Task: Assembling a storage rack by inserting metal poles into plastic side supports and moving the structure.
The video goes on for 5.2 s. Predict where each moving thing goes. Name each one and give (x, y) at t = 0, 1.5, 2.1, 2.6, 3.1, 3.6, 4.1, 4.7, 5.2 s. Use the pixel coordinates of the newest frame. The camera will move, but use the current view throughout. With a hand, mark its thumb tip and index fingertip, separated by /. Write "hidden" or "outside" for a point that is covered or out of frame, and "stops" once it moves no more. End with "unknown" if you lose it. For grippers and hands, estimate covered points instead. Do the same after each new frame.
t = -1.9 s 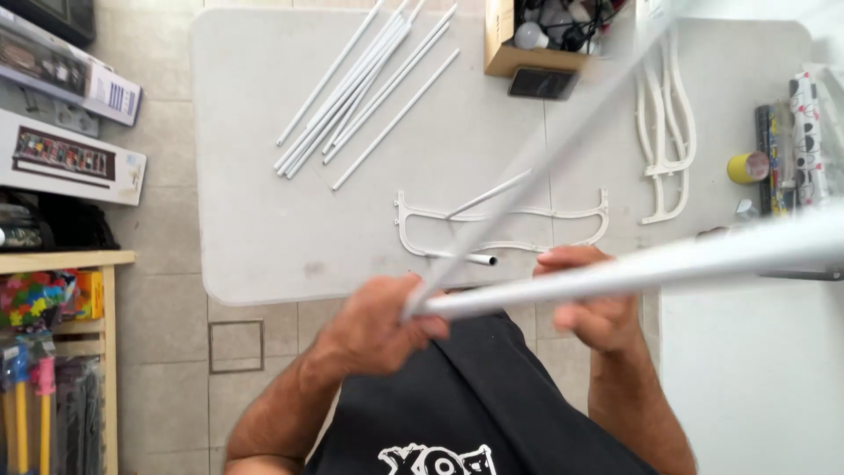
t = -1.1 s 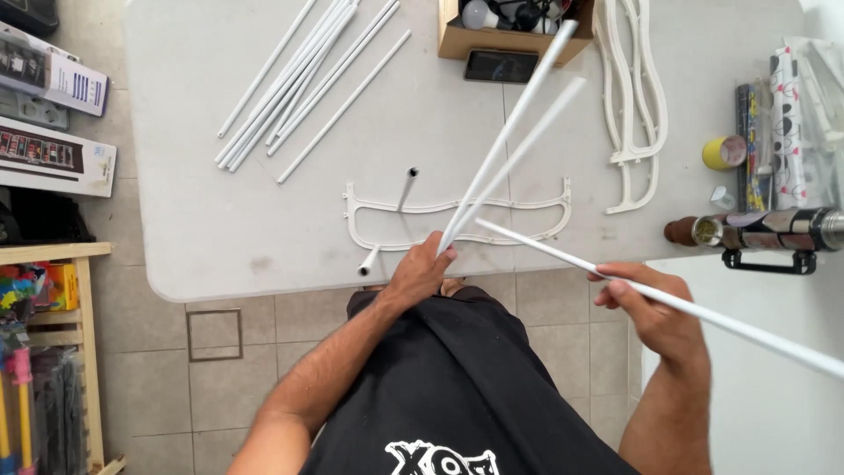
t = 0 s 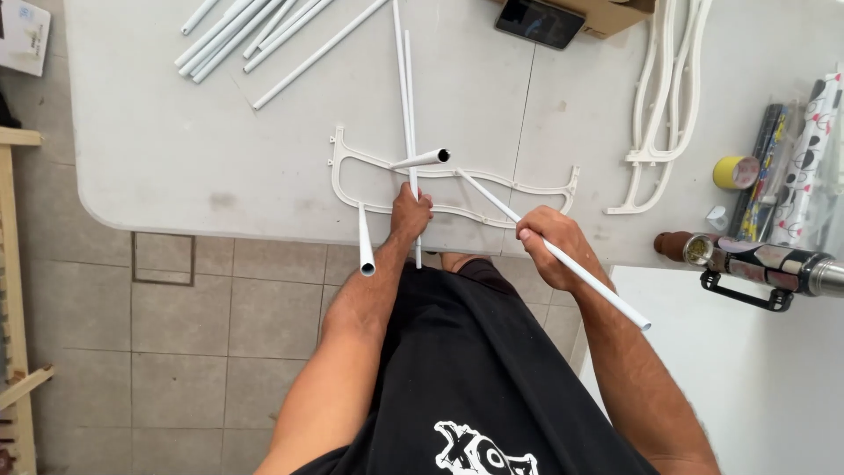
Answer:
white metal pole: (547, 245) (521, 182) (520, 198) (529, 181) (537, 184) stops
white metal pole: (411, 145) (415, 143) (415, 142) (419, 144) (525, 133) (588, 261) (535, 282) (490, 290) (496, 245)
white metal pole: (404, 99) (407, 103) (409, 101) (412, 97) (503, 99) (437, 113) (425, 108) stops
left hand: (426, 196)/(422, 194) (426, 196)/(422, 196) (425, 196)/(422, 196) (427, 195)/(423, 197) (464, 231)/(468, 239) (428, 212)/(432, 220) (415, 193)/(418, 198) stops
right hand: (522, 230)/(516, 239) (493, 162)/(487, 190) (477, 191)/(485, 214) (490, 157)/(481, 187) (466, 242)/(467, 215) (495, 265)/(488, 258) (485, 254)/(473, 254) (453, 266)/(451, 263) (446, 222)/(452, 237)

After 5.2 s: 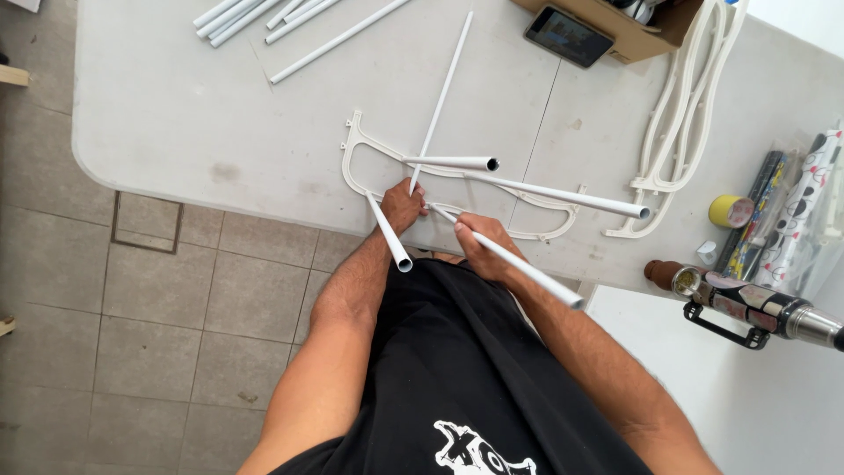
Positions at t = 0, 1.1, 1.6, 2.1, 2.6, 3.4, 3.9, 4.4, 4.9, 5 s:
white metal pole: (442, 103) (444, 105) (454, 103) (489, 167) (693, 377) (627, 288) (640, 235) (633, 242) (657, 226) (653, 226)
wavy white plastic side support: (462, 193) (459, 193) (462, 194) (477, 215) (477, 215) (460, 197) stops
left hand: (420, 190)/(424, 195) (422, 192)/(425, 196) (426, 196)/(429, 201) (446, 296)/(443, 293) (521, 314)/(519, 296) (517, 200)/(523, 197) (514, 201)/(517, 198) stops
right hand: (457, 225)/(460, 240) (497, 234)/(504, 265) (467, 249)/(500, 261) (545, 298)/(542, 292) (674, 377)/(625, 370) (600, 260)/(586, 265) (596, 209)/(593, 230) (589, 217)/(586, 231) (662, 236)/(669, 259) (671, 230)/(665, 257)

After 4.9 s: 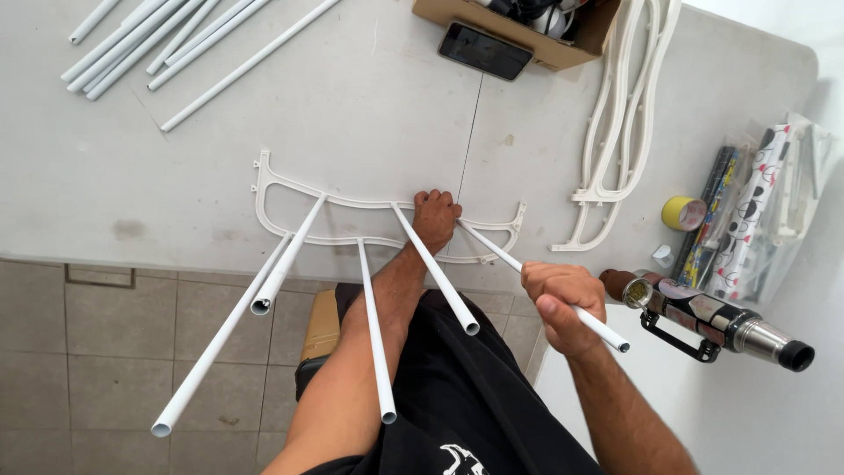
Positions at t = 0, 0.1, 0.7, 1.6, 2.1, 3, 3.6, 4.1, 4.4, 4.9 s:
white metal pole: (541, 282) (540, 280) (512, 256) (502, 223) stops
white metal pole: (251, 63) (251, 63) (251, 63) (251, 63) (251, 63) (252, 18) outside outside outside (496, 355)
white metal pole: hidden hidden hidden outside outside (258, 18) outside (587, 361) (447, 211) (389, 174)
wavy white plastic side support: (389, 224) (388, 221) (362, 202) stops
left hand: (453, 215)/(453, 217) (452, 214)/(452, 216) (428, 186)/(427, 188) (190, 99)/(190, 86) (230, 68)/(226, 37) (224, 69)/(232, 61) outside (442, 438)/(449, 414) (400, 327)/(404, 321) (391, 244)/(383, 241)
right hand: (538, 300)/(556, 318) (553, 289)/(554, 314) (487, 249)/(485, 245) (431, 318)/(448, 291) (391, 351)/(410, 342) (388, 358)/(406, 350) (458, 342)/(456, 319) (538, 463)/(506, 437) (565, 449)/(553, 424) (450, 316)/(461, 326)

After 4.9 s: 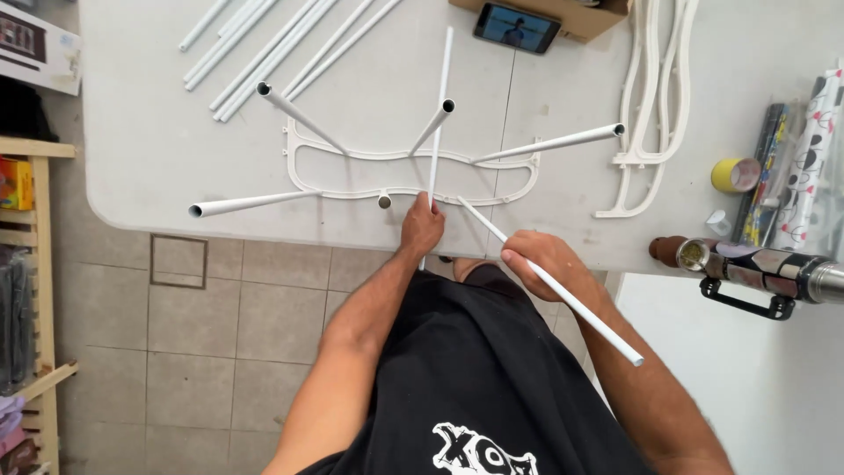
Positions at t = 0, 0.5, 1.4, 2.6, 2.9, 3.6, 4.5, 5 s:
white metal pole: (547, 278) (515, 257) (498, 191) (492, 201) (497, 213) stops
white metal pole: (437, 139) (433, 111) (436, 99) (466, 105) (622, 319) (598, 257) (600, 214) (582, 222)
left hand: (438, 212)/(431, 209) (434, 198)/(430, 191) (434, 193)/(430, 189) (441, 215)/(432, 219) (464, 291)/(457, 290) (501, 206)/(505, 188) (503, 203)/(501, 199) (503, 199)/(502, 199)
right hand: (500, 252)/(510, 265) (475, 238)/(486, 248) (456, 180)/(457, 206) (504, 219)/(496, 200) (557, 321)/(550, 267) (565, 238)/(560, 256) (561, 195)/(552, 225) (539, 221)/(555, 234)

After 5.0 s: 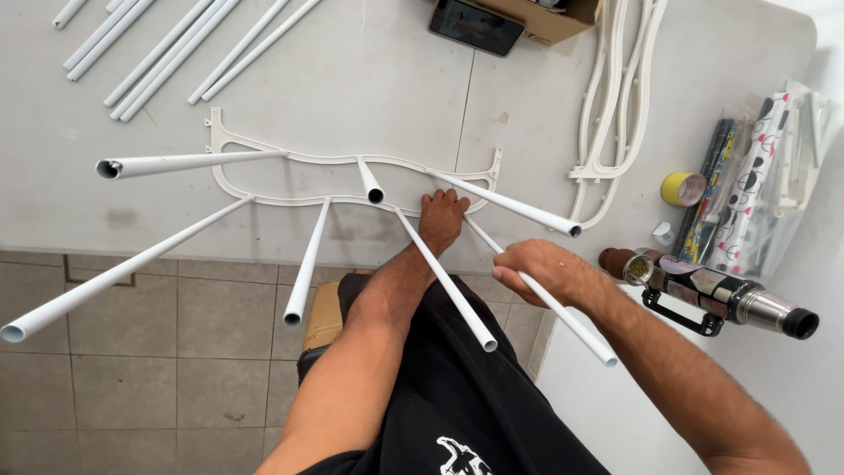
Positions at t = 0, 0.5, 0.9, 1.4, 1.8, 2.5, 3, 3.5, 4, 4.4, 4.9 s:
white metal pole: (240, 49) (240, 49) (240, 49) (240, 49) outside hidden outside (673, 319) (626, 288) (611, 204) (617, 202)
left hand: (460, 212)/(459, 213) (459, 210)/(457, 215) (358, 266)/(359, 266) (223, 112)/(229, 100) (225, 89)/(230, 90) outside/(51, 404) (537, 397)/(529, 378) (458, 226)/(457, 207) (452, 216)/(453, 215) stops
right hand: (494, 269)/(510, 281) (516, 239)/(505, 263) (509, 275)/(538, 235) (540, 369)/(539, 367) (541, 377)/(544, 378) (519, 360)/(523, 369) outside/(732, 461) (595, 248)/(578, 248) (567, 240)/(554, 245) (541, 183)/(548, 207) (547, 179)/(542, 203)

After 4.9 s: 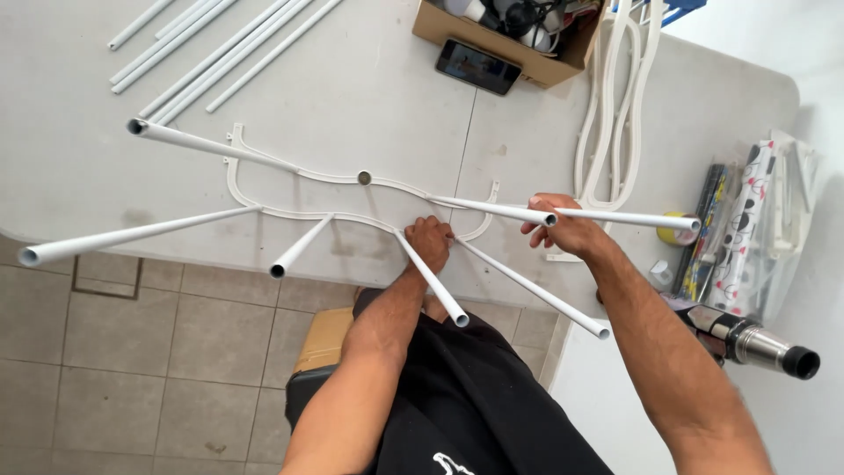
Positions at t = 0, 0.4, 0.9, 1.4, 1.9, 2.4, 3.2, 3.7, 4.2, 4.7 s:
white metal pole: (593, 215) (589, 221) (567, 220) stops
wavy white plastic side support: (617, 106) (617, 106) (617, 106) (636, 89) (675, 88) (733, 212) outside (495, 425) (448, 317) (436, 126)
left hand: (449, 239)/(449, 240) (447, 245)/(450, 241) (423, 312)/(418, 297) (358, 409)/(352, 406) (372, 403)/(365, 392) (348, 367)/(345, 359) outside outside outside outside
right hand: (534, 200)/(529, 223) (528, 213)/(527, 214) (567, 209)/(575, 202) (595, 186)/(596, 186) (644, 190)/(656, 199) (687, 244)/(700, 243) outside outside (697, 353)/(763, 261) (538, 123)/(599, 133)

